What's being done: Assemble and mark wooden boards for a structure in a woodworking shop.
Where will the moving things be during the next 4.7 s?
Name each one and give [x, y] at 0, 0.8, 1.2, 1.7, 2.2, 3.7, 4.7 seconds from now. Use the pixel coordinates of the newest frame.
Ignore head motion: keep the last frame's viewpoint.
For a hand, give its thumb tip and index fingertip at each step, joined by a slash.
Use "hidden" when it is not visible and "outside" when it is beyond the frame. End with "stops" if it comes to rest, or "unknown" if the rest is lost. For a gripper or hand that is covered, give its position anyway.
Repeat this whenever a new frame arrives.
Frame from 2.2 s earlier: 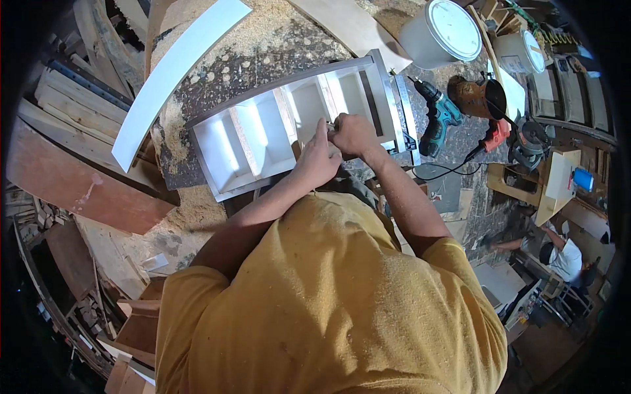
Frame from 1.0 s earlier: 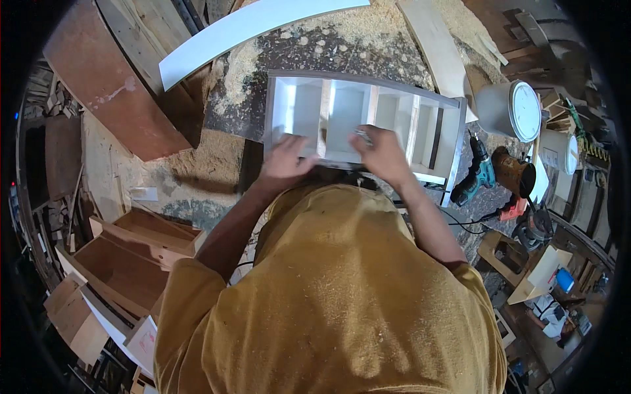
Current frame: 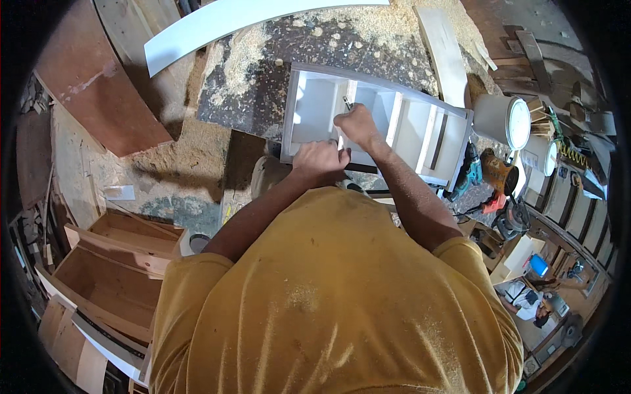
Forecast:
dark marking pen: [347, 103] [349, 105] [349, 103] [342, 104] [346, 103] [344, 97] [406, 155]
left hand: [348, 153]/[330, 156] [345, 152]/[332, 155] [345, 153]/[331, 154] [342, 152]/[329, 154] [345, 153]/[328, 153] [337, 158]/[327, 151] [375, 161]/[365, 144]
right hand: [339, 118]/[348, 122] [339, 119]/[344, 123] [339, 120]/[347, 123] [334, 118]/[343, 122] [335, 117]/[343, 122] [333, 107]/[341, 113] [401, 153]/[405, 149]

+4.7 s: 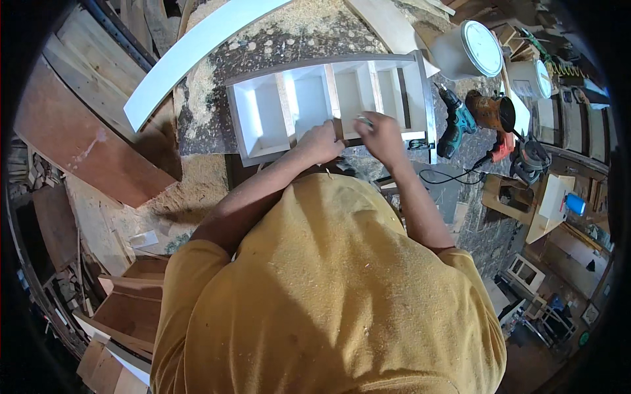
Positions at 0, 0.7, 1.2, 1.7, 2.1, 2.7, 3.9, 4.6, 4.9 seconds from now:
white rectangular divider board: [373, 91] [373, 91] [373, 89] [367, 94] [369, 94] [372, 92] [375, 99] [373, 101] [381, 102]
dark marking pen: [366, 122] [330, 112] [370, 120] [360, 125] [361, 126] [363, 126] [377, 87] [374, 89] [395, 90]
left hand: [341, 140]/[329, 128] [339, 143]/[329, 141] [386, 96]/[365, 92] [373, 93]/[364, 82] [370, 92]/[358, 81] [372, 95]/[362, 89] [351, 130]/[329, 122] [345, 129]/[328, 129] [345, 131]/[328, 131]
right hand: [357, 122]/[364, 117] [329, 117]/[340, 111] [367, 127]/[377, 123] [368, 130]/[373, 121] [367, 132]/[373, 125] [368, 131]/[375, 128] [366, 101]/[376, 104] [370, 100]/[376, 102] [382, 105]/[383, 107]

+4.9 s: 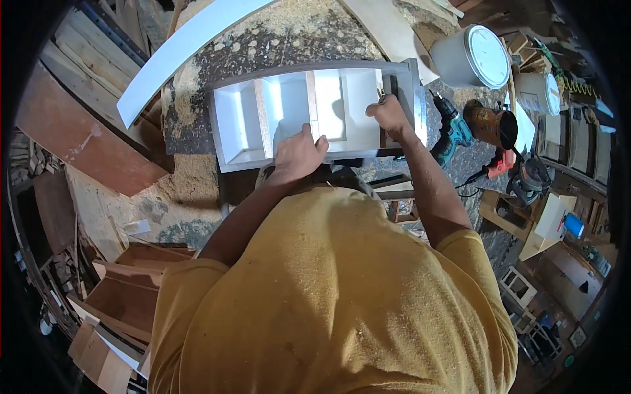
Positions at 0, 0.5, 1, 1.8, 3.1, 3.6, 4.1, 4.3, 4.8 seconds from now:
white rectangular divider board: [364, 109] [364, 113] [346, 106] [354, 107] [357, 102] stops
dark marking pen: [381, 96] [380, 99] [345, 95] [358, 95] [363, 111] [368, 111] [369, 111] [366, 114] hidden
left hand: [321, 140]/[305, 139] [322, 141]/[306, 139] [322, 140]/[305, 137] [319, 141]/[304, 138] [294, 153]/[285, 135] [261, 152]/[250, 136] [285, 108]/[264, 103] [281, 107]/[264, 101] [335, 160]/[332, 123]
right hand: [365, 112]/[367, 114] [365, 112]/[367, 114] [346, 108]/[350, 105] [352, 108]/[358, 107] [355, 116]/[366, 112] [359, 114]/[370, 112] [359, 116]/[370, 115] [356, 116]/[368, 117] [346, 101]/[360, 102]

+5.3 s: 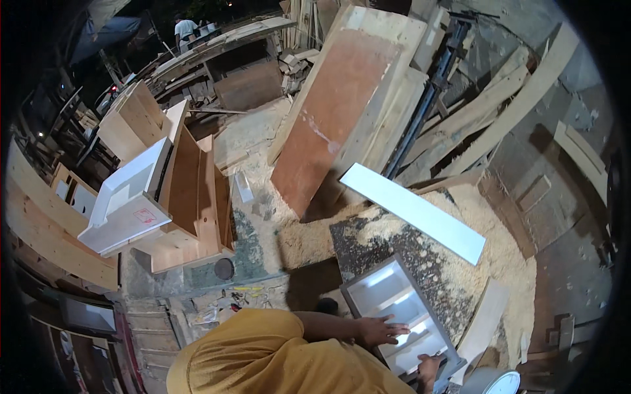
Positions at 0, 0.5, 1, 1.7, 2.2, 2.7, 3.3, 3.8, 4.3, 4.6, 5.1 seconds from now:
dark marking pen: hidden hidden [436, 360] [428, 349] [437, 357] [441, 364] [437, 355] [443, 359] [439, 353] stops
left hand: [372, 352]/[397, 344] [378, 355]/[394, 349] [374, 347]/[393, 342] [380, 344]/[393, 341] stops

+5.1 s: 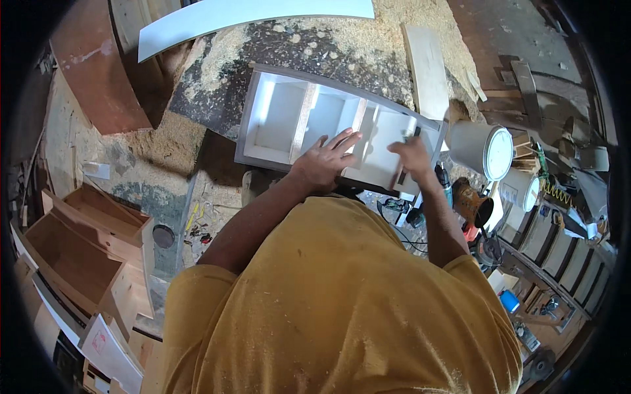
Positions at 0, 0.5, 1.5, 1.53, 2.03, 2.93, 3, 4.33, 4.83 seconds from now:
white rectangular divider board: [386, 148] [385, 144] [422, 156] [430, 158] [396, 207] [217, 244] [202, 254] [203, 223] [210, 216]
dark marking pen: [406, 137] [398, 131] [451, 146] [462, 151] [442, 220] [291, 233] [291, 227] [305, 115] [348, 115]
left hand: [337, 173]/[347, 160] [340, 167]/[346, 155] [338, 174]/[350, 157] [338, 175]/[349, 156] [362, 200]/[357, 180] [188, 258]/[198, 239] [176, 267]/[186, 247] [174, 220]/[186, 205] [177, 207]/[192, 199]
right hand: [393, 145]/[392, 149] [389, 142]/[394, 148] [437, 156]/[437, 160] [444, 158]/[443, 160] [416, 218]/[414, 213] [279, 238]/[282, 230] [296, 204]/[300, 199] [297, 119]/[308, 123] [328, 119]/[353, 123]

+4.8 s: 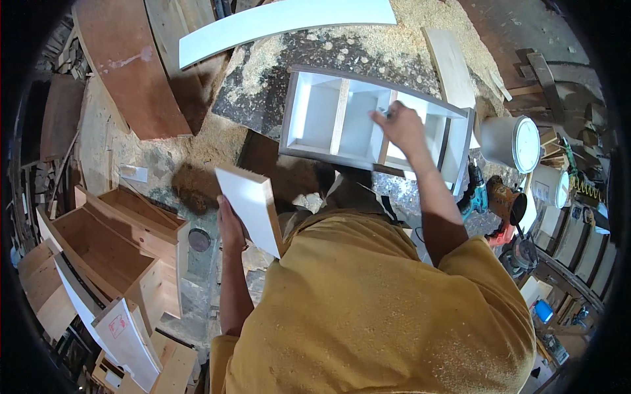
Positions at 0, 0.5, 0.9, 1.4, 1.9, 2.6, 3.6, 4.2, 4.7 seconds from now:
white rectangular divider board: [250, 209] [260, 136] [259, 101] [259, 102] [259, 102] [259, 102] [162, 153] [68, 176] [38, 234]
white rectangular divider board: [386, 130] [386, 130] [386, 130] [390, 135] [400, 144] [453, 164] [381, 74] [69, 92] [84, 87]
dark marking pen: [384, 112] [389, 121] [349, 121] [404, 131] [403, 139] hidden hidden hidden hidden
left hand: [218, 197]/[233, 193] [225, 133]/[243, 142] [237, 92]/[239, 103] [324, 91]/[316, 70] [378, 97]/[373, 88] [315, 73]/[306, 63] [147, 168]/[146, 160] [60, 182]/[68, 169] [34, 227]/[35, 216]
right hand: [365, 116]/[389, 121] [371, 124]/[388, 124] [339, 124]/[350, 127] [385, 129]/[407, 139] [390, 140]/[393, 147] [468, 184]/[475, 167] [402, 88]/[410, 73] [70, 87]/[75, 83] [82, 82]/[88, 77]

